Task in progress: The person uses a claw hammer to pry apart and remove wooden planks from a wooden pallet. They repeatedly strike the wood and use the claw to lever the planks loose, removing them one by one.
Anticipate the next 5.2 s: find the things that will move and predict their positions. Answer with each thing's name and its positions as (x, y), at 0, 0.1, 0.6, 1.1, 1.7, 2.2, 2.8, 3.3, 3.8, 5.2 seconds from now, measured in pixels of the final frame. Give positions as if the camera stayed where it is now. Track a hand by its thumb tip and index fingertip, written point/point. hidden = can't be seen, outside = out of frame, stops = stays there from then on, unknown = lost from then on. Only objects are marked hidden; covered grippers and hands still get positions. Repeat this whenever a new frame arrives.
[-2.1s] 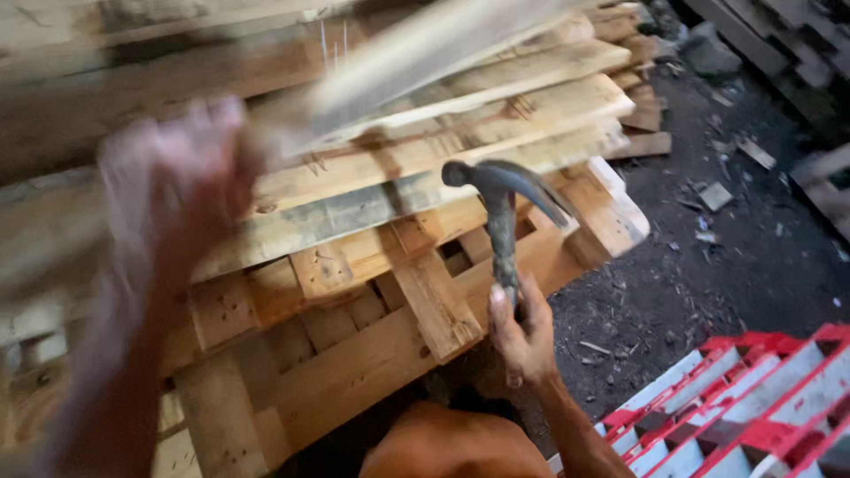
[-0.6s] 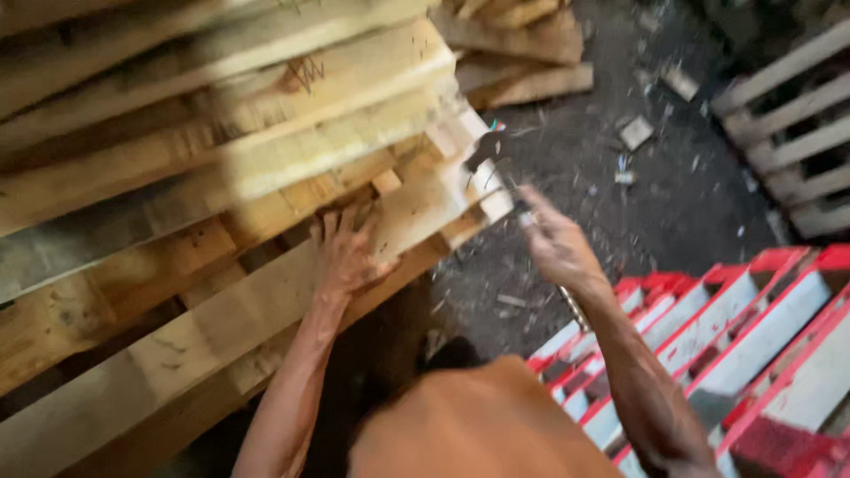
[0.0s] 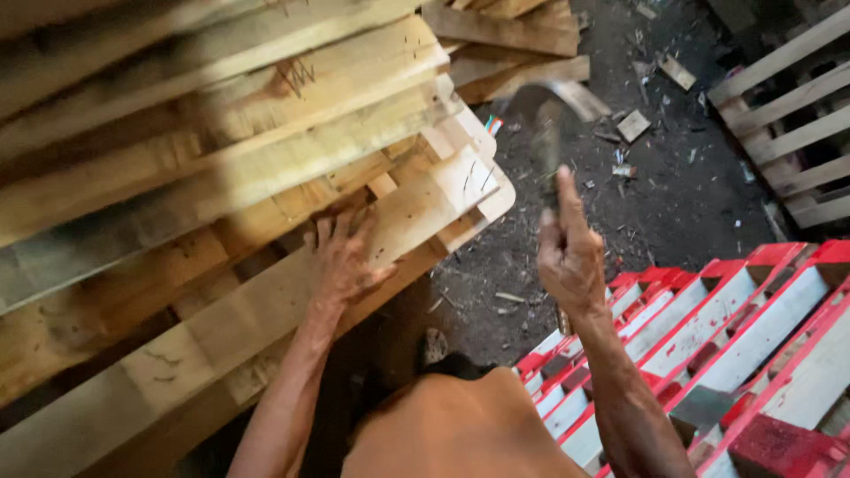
claw hammer: (550, 179) (539, 185) (548, 191) (580, 176) (523, 223) (521, 215) (507, 239) (279, 344) (188, 391) (177, 433)
long pale wooden plank with nails: (183, 352) (183, 356) (186, 355) (184, 355) (171, 359) (181, 362) (177, 355) (153, 367) (147, 364) (139, 371)
left hand: (399, 277)/(375, 214) (399, 277)/(376, 214) (399, 266)/(374, 207) (399, 268)/(373, 206) (396, 270)/(372, 207) (398, 268)/(377, 210) (406, 272)/(384, 212) (183, 422)/(108, 367) (168, 414)/(99, 356) (165, 412)/(97, 360)
right hand: (547, 219)/(565, 174) (532, 224)/(543, 177) (546, 214)/(558, 171) (565, 204)/(574, 157) (532, 235)/(535, 194) (526, 237)/(529, 190) (506, 256)/(511, 218) (302, 373)/(287, 328) (210, 425)/(193, 375) (204, 446)/(181, 404)

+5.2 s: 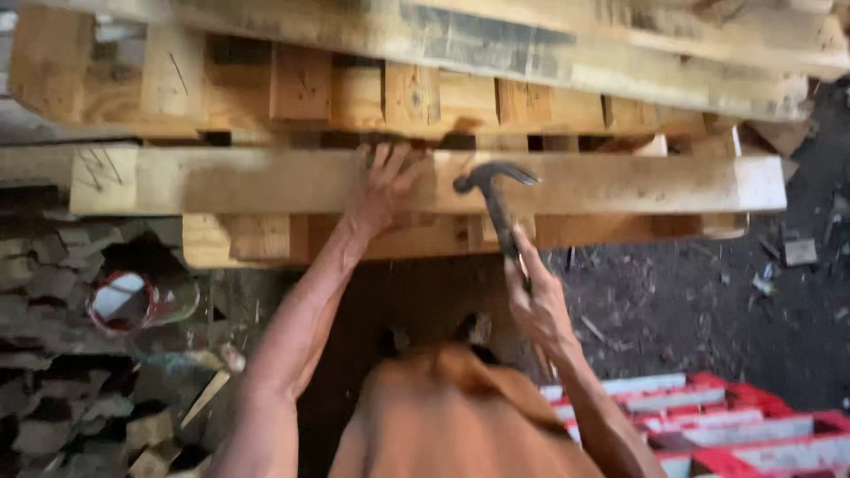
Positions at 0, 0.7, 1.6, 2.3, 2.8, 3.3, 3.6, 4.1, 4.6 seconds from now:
claw hammer: (507, 239) (548, 212) (522, 217) (466, 232) (617, 212) (518, 216) (529, 216) (532, 201) (557, 197)
left hand: (433, 226)/(429, 154) (450, 184)/(439, 151) (469, 183)/(457, 153) (467, 181)/(454, 154) (455, 222)/(444, 148) (445, 230)/(441, 148) (447, 233)/(436, 150) stops
right hand: (520, 261)/(532, 219) (560, 232)/(552, 199) (542, 211)/(505, 199) (464, 233)/(465, 228) (592, 231)/(632, 177) (537, 245)/(541, 198) (537, 249)/(540, 204) (534, 227)/(546, 179) (541, 228)/(564, 183)

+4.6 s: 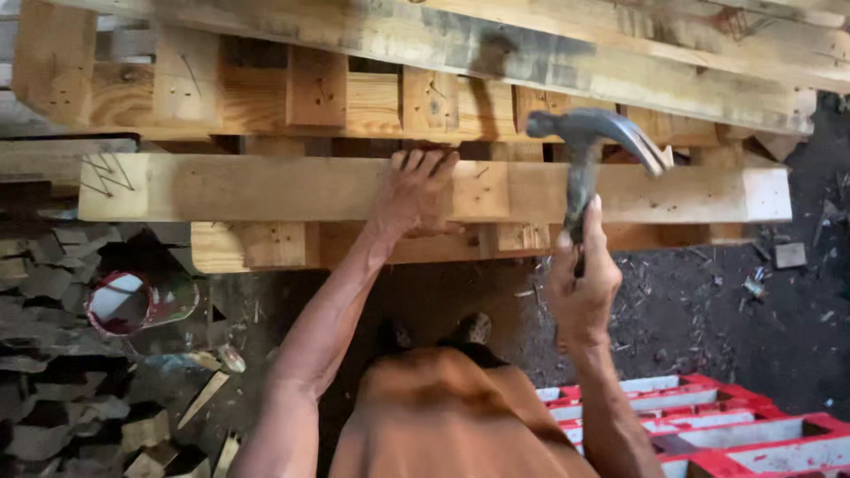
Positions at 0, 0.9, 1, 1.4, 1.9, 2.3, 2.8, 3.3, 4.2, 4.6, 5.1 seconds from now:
claw hammer: (576, 212) (469, 232) (432, 225) (337, 236) (362, 238) (353, 226) (337, 222) (322, 231) (317, 234) (295, 221) (282, 218)
long pale wooden plank with nails: (458, 191) (437, 221) (431, 219) (433, 212) (408, 207) (408, 196) (422, 212) (488, 218) (523, 193) (525, 189) (511, 184)
left hand: (463, 244)/(455, 161) (378, 254)/(359, 174) (366, 257)/(341, 178) (362, 243)/(335, 164) (325, 260)/(297, 187) (323, 249)/(297, 178) (354, 265)/(317, 197) (422, 244)/(399, 185) (423, 207)/(413, 170) (416, 188)/(413, 161) (418, 203)/(409, 155)
right hand: (558, 244)/(584, 199) (468, 254)/(476, 211) (437, 253)/(437, 206) (346, 257)/(337, 212) (363, 265)/(371, 223) (356, 250)/(360, 208) (345, 250)/(346, 204) (330, 256)/(330, 208) (328, 252)/(319, 210) (318, 255)/(298, 206) (308, 246)/(279, 203)

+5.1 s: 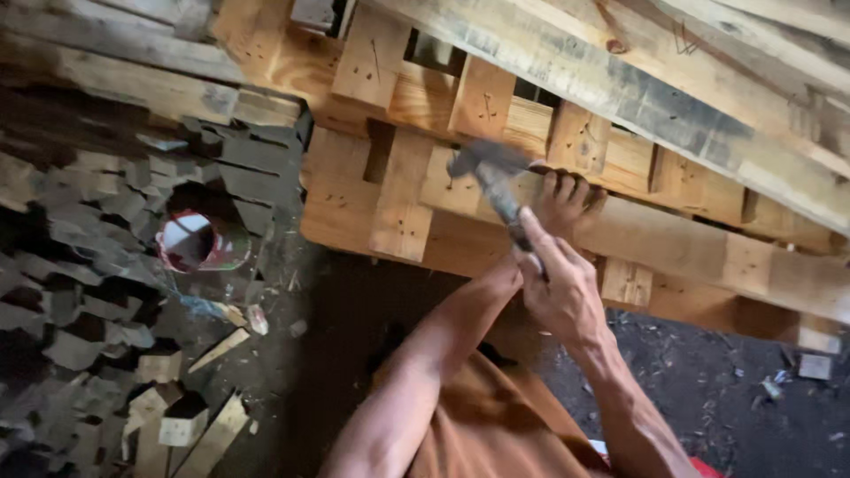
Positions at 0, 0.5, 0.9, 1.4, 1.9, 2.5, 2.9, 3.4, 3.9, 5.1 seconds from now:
claw hammer: (518, 226) (540, 219) (526, 223) (510, 197) (528, 206) (688, 256) (837, 248) (683, 231) (478, 131) (561, 184)
long pale wooden plank with nails: (720, 258) (721, 263) (719, 262) (721, 261) (732, 268) (741, 260) (709, 277) (753, 307) (730, 297) (717, 293)
left hand: (593, 241)/(605, 194) (590, 230)/(603, 193) (594, 234)/(603, 195) (589, 254)/(600, 210) (589, 250)/(593, 216) (596, 232)/(596, 212) (585, 224)/(547, 208) (424, 157)/(421, 153) (417, 164)/(413, 154) (405, 130)/(411, 124)
right hand: (530, 259)/(530, 212) (542, 238)/(555, 195) (533, 245)/(546, 203) (523, 232)/(513, 185) (534, 230)/(533, 184) (707, 262)/(691, 238) outside (745, 132)/(729, 148) (433, 58)/(457, 81) (650, 143)/(648, 161)

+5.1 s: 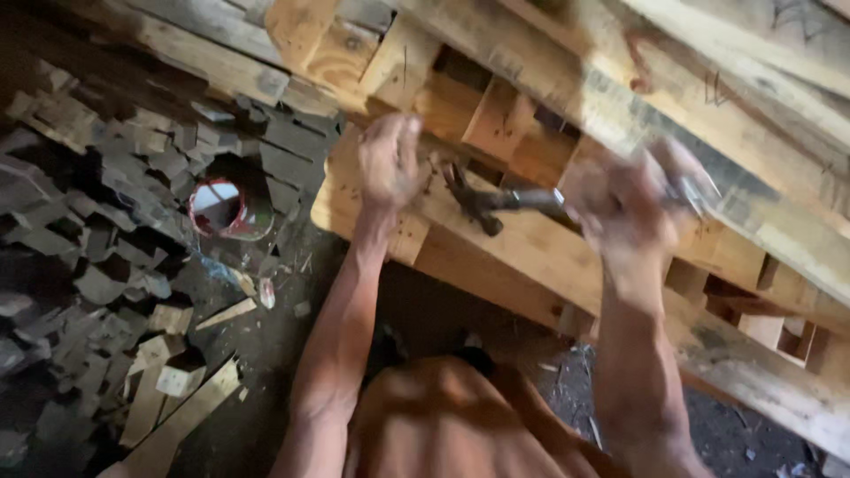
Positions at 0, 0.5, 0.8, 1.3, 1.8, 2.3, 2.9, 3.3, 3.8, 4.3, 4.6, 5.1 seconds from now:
claw hammer: (547, 199) (497, 154) (568, 202) (537, 183) (540, 209) (604, 225) outside outside outside outside outside outside
long pale wooden plank with nails: (697, 339) (696, 331) (692, 344) (691, 328) (687, 335) (706, 352) (685, 323) (718, 335) (719, 346) (714, 350) (721, 359) (696, 337)
left hand: (422, 130)/(429, 125) (413, 154)/(417, 142) (435, 149)/(433, 137) (414, 127)/(416, 126) (404, 142)/(405, 143) (472, 161)/(477, 160) (684, 269)/(673, 269) (736, 302)/(730, 295) (765, 343)/(745, 336) (745, 298)/(733, 295) (727, 312)/(718, 310) (685, 308)/(705, 276)
right hand: (636, 173)/(631, 190) (507, 99)/(505, 110) (721, 217)/(691, 226) (577, 141)/(575, 142) (632, 199)/(626, 217) (722, 230)/(696, 248) outside outside outside outside outside outside

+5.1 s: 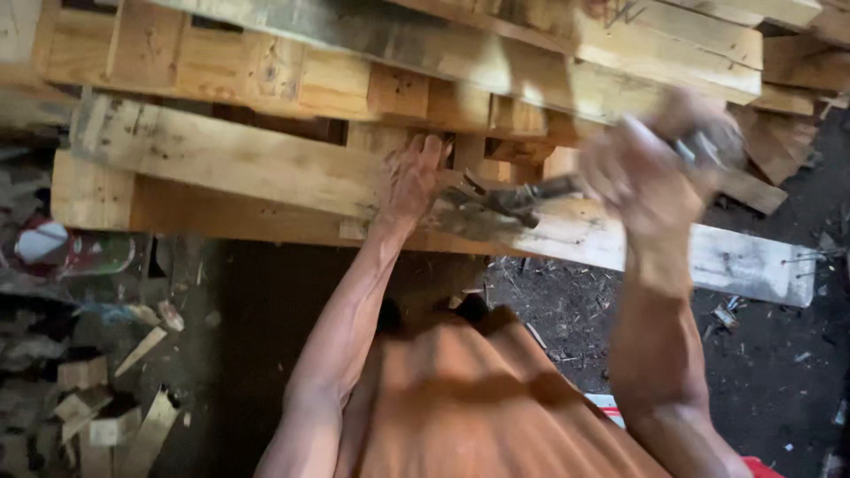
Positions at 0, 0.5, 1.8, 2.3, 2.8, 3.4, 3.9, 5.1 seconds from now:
claw hammer: (571, 186) (619, 226) (557, 205) (588, 215) (602, 209) (616, 232) (626, 228) outside
long pale wooden plank with nails: (458, 207) (455, 219) (458, 213) (458, 207) (465, 203) (458, 213) (486, 217) (456, 212)
left hand: (439, 183)/(432, 143) (450, 162)/(436, 147) (440, 160)/(435, 156) (443, 153)/(434, 153) (438, 169)/(436, 150) (444, 161)/(437, 156) (493, 179)/(486, 194) (569, 193)/(568, 182)
right hand: (656, 143)/(667, 168) (779, 188)/(744, 227) (585, 188)/(580, 199) (613, 227)/(605, 230) (670, 187)/(676, 209) (747, 213)/(741, 225) (757, 233)/(765, 243) outside

